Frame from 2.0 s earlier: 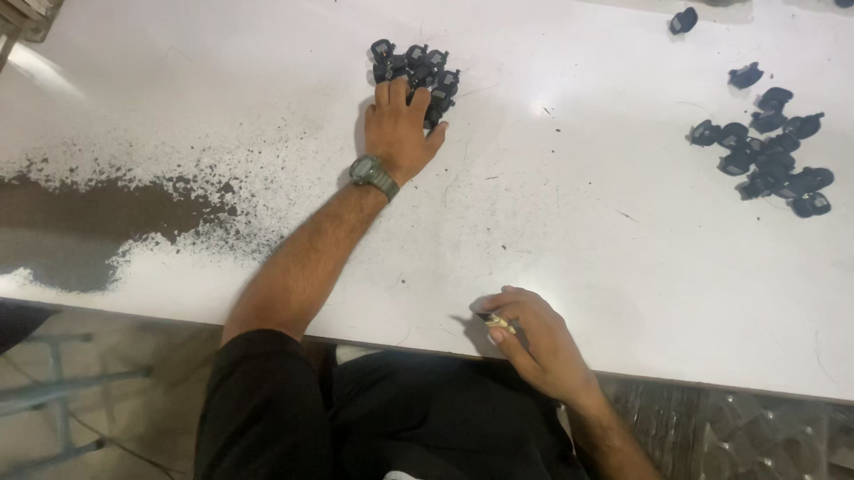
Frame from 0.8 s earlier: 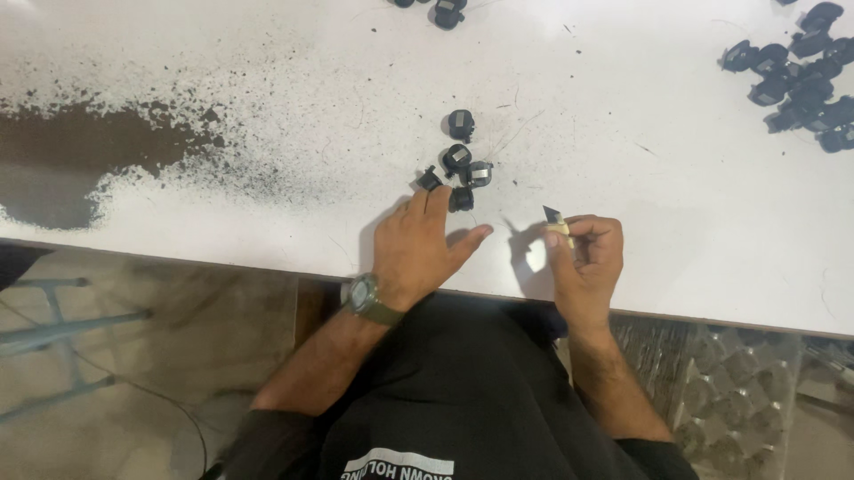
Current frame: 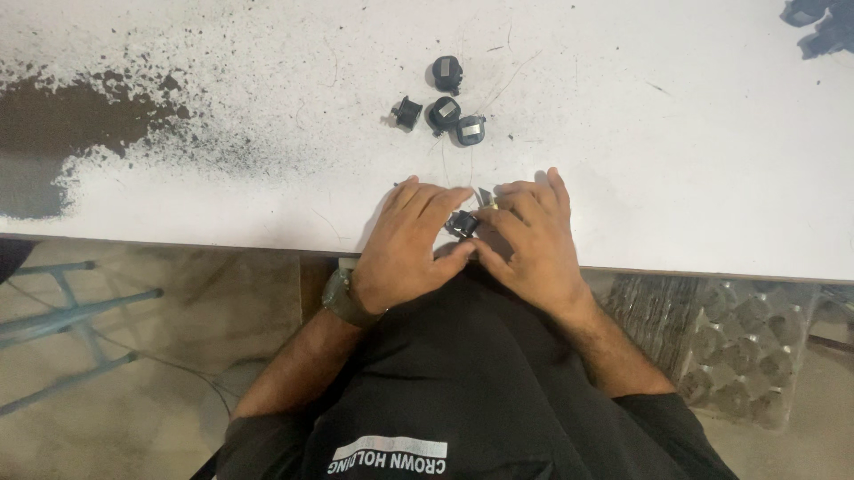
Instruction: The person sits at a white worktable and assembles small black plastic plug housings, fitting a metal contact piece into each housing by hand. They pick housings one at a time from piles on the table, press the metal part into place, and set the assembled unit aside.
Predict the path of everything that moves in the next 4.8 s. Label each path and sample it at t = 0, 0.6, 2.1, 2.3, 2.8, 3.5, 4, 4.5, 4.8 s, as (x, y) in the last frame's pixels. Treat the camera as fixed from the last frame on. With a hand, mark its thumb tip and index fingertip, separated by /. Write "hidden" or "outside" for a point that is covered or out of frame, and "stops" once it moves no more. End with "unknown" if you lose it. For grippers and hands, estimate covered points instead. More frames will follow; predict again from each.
small blade with taped handle: (487, 201) (489, 205) (478, 261) (471, 257) (500, 242) (487, 215) stops
left hand: (467, 246)/(468, 197) (457, 245)/(451, 234) (448, 243)/(445, 239) (447, 243)/(447, 239) (441, 243)/(434, 225) (454, 238)/(453, 224) (447, 245)/(441, 237) (459, 244)/(452, 235) (445, 238)/(441, 229)
right hand: (475, 246)/(480, 214) (466, 244)/(481, 218) (477, 266)/(480, 264) (476, 263)/(478, 262) (496, 248)/(484, 247) (468, 255)/(479, 229) stops

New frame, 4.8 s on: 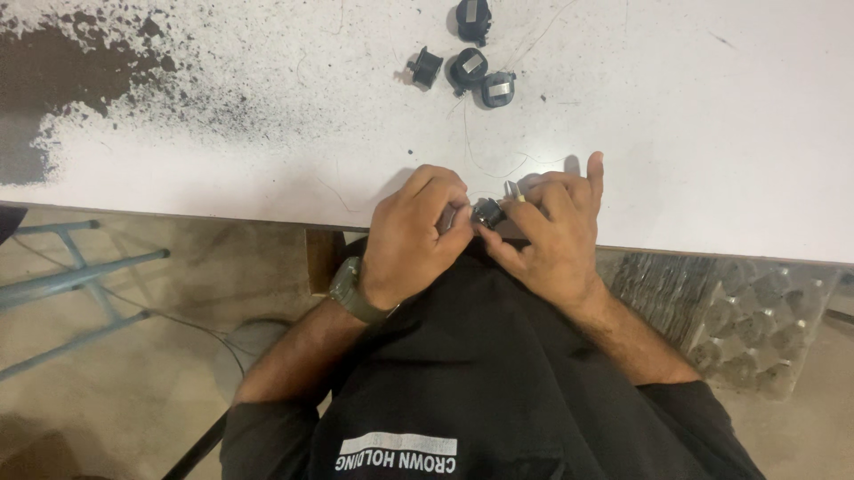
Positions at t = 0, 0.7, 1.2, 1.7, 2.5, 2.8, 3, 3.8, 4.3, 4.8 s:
small blade with taped handle: (514, 192) (519, 245) (513, 229) (629, 151) (520, 152) (535, 164) (540, 167) (526, 229) (519, 226) (516, 225)
black plastic housing: (487, 212) (501, 215) (500, 214) (671, 44) (671, 44) hidden hidden hidden hidden hidden
black plastic housing: (498, 88) (498, 88) (498, 88) (497, 129) (497, 190) (514, 191) (514, 189) (509, 192) stops
left hand: (464, 212)/(460, 203) (489, 228)/(475, 224) (488, 230)/(479, 223) (530, 99)/(504, 68) (479, 186)/(511, 172) (490, 214)/(509, 182) (491, 208)/(499, 190) (492, 209)/(493, 197) (490, 209)/(489, 198) (496, 209)/(493, 205)
right hand: (487, 230)/(504, 207) (508, 240)/(521, 234) (509, 239)/(516, 240) (633, 161)/(649, 150) (501, 208)/(509, 167) (510, 211)/(526, 181) (507, 209)/(530, 183) (519, 223)/(528, 215) (513, 224)/(520, 220) (511, 224)/(520, 220)

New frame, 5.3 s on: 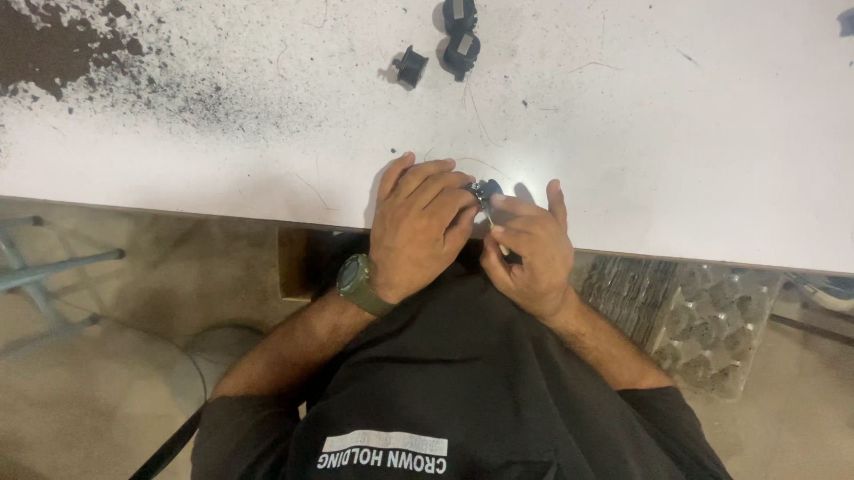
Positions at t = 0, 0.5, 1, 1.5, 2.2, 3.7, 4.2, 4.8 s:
small blade with taped handle: (496, 235) (491, 224) (511, 172) (505, 180) (505, 238) (574, 160) (508, 171) (513, 186)
black plastic housing: (486, 193) (483, 196) (486, 194) (487, 204) (491, 210) outside hidden hidden
black plastic housing: (410, 65) (410, 65) (410, 65) (410, 65) (410, 65) (417, 78) (478, 186) (487, 191)
left hand: (468, 209)/(467, 201) (464, 214)/(465, 204) (461, 203)/(462, 188) (473, 215)/(475, 204) (474, 224)/(461, 219) (436, 82)/(400, 3) (488, 200)/(476, 148) (448, 215)/(439, 207)
right hand: (493, 229)/(498, 231) (492, 226)/(493, 225) (482, 215)/(498, 184) (481, 224)/(493, 193) (497, 237)/(506, 229) (577, 176)/(576, 167) (485, 216)/(502, 181) (486, 213)/(506, 192)

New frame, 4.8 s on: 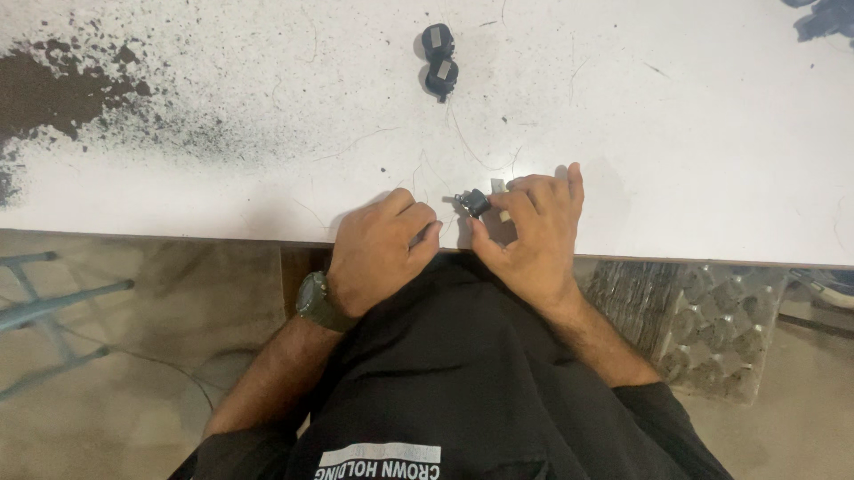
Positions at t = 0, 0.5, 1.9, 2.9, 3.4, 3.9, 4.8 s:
small blade with taped handle: (500, 197) (489, 230) (481, 231) (493, 182) (489, 187) (491, 233) (507, 209)
left hand: (439, 228)/(430, 221) (457, 219)/(454, 206) (455, 221)/(452, 211) (447, 212)/(446, 200) (456, 213)/(452, 200) (454, 219)/(442, 216) (445, 211)/(438, 205)
right hand: (476, 224)/(494, 204) (484, 233)/(495, 221) (485, 233)/(484, 233) (474, 222)/(487, 196) (473, 229)/(481, 199) (484, 233)/(490, 227) (508, 225)/(501, 220)

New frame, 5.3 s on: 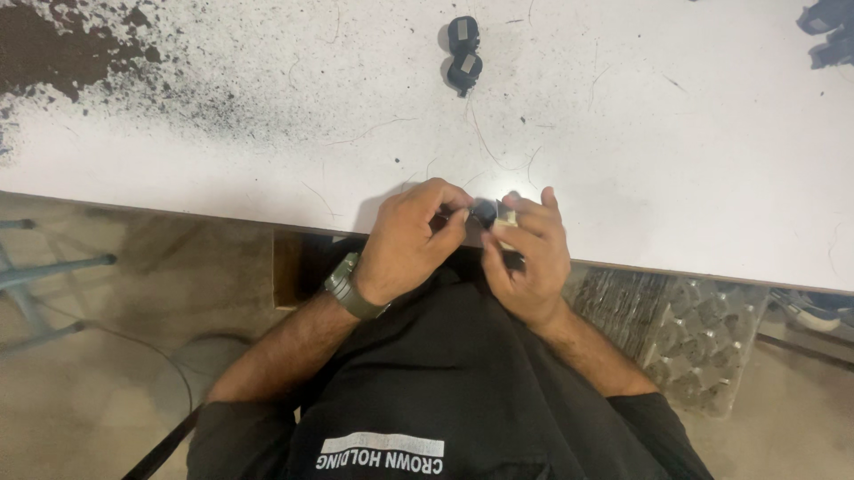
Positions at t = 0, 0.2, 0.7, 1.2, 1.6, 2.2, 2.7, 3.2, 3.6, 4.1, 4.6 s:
small blade with taped handle: (506, 216) (493, 231) (495, 244) (495, 236) (564, 186) (523, 187) (527, 194) (523, 211) (525, 212) (513, 216) (509, 227)
black plastic housing: (484, 212) (483, 217) (486, 214) (487, 213) (488, 172) (513, 218) (516, 239) (509, 238) (511, 239) (498, 229) (495, 243)
left hand: (463, 215)/(464, 204) (463, 218)/(463, 208) (468, 224)/(464, 215) (468, 223)/(465, 211) (492, 220)/(460, 148) (509, 243)/(525, 219) (523, 268)/(512, 216) (515, 265)/(494, 226) (508, 262)/(497, 234) (497, 251)/(501, 209) (497, 259)/(501, 226)
right hand: (487, 233)/(498, 227) (482, 251)/(492, 242) (492, 241)/(498, 237) (495, 240)/(495, 235) (569, 210)/(559, 200) (508, 238)/(515, 207) (503, 251)/(519, 208) (521, 237)/(519, 222) (521, 233)/(521, 228) (509, 245)/(512, 243) (501, 253)/(511, 250)

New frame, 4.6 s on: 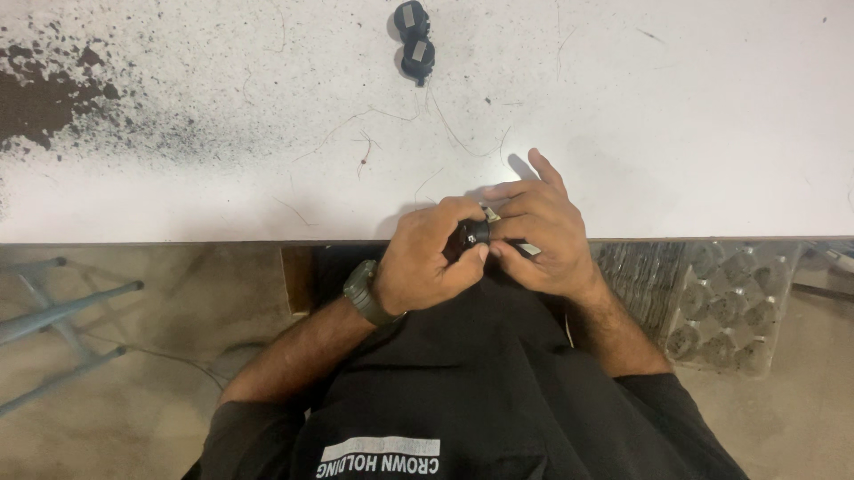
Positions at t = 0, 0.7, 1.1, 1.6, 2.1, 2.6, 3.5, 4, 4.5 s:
small blade with taped handle: (490, 213) (493, 205) (498, 196) (503, 187) (507, 185) (506, 183) stops
black plastic housing: (475, 232) (381, 174) outside outside outside outside outside outside outside
left hand: (480, 248)/(479, 214) (393, 177)/(380, 160) outside outside outside outside outside outside outside
right hand: (484, 241)/(494, 237) (495, 233)/(501, 223) (500, 220)/(503, 209) (507, 207)/(506, 197) (512, 205)/(513, 197) (511, 205)/(510, 195) (512, 203)/(512, 195) (514, 204)/(513, 196) (516, 199)/(518, 190)

